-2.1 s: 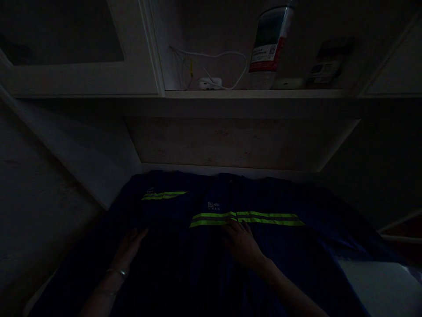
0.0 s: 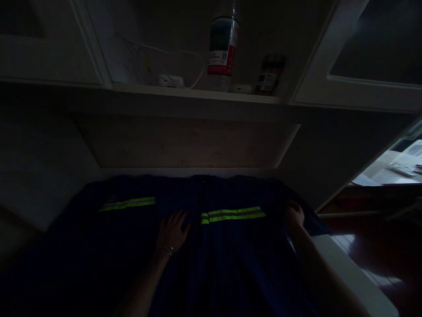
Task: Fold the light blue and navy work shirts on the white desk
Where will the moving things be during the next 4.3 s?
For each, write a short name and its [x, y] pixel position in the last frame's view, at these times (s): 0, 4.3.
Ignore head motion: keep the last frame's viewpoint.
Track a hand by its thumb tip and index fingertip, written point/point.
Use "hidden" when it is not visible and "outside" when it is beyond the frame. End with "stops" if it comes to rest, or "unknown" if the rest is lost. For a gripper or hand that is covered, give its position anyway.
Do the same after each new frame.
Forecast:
navy work shirt with reflective stripe: [214, 257] [234, 212]
left hand: [188, 224]/[187, 214] [182, 208]/[179, 202]
right hand: [282, 205]/[283, 201] [256, 185]/[255, 181]

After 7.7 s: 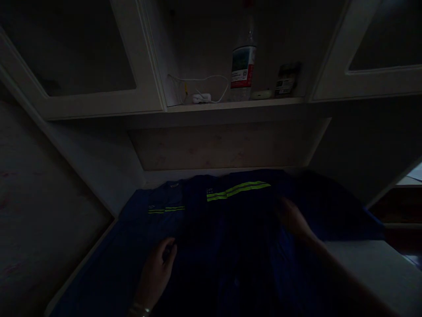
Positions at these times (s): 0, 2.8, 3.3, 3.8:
left hand: [176, 246]/[176, 241] [166, 222]/[165, 224] stops

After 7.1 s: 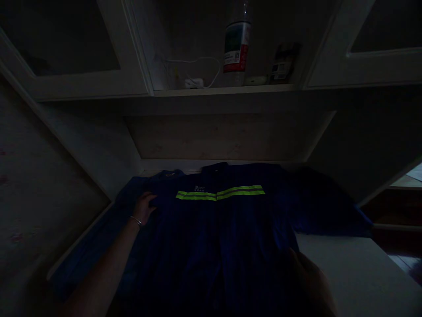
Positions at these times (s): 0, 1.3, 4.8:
navy work shirt with reflective stripe: [218, 242] [223, 230] [221, 211]
left hand: [158, 196]/[155, 195] [192, 209]/[192, 202] [169, 204]/[169, 208]
right hand: [289, 252]/[288, 258] [282, 180]/[285, 182] unknown

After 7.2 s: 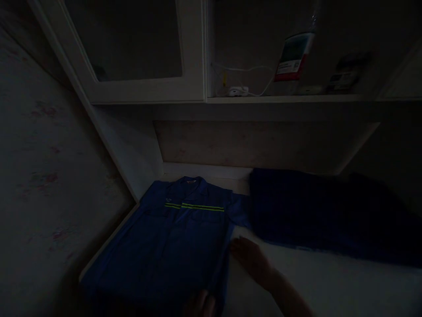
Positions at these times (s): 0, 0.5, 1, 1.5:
light blue work shirt: [168, 247] [195, 245] [263, 254] [249, 260]
right hand: [242, 243]/[232, 240] [246, 187]/[242, 189] unknown

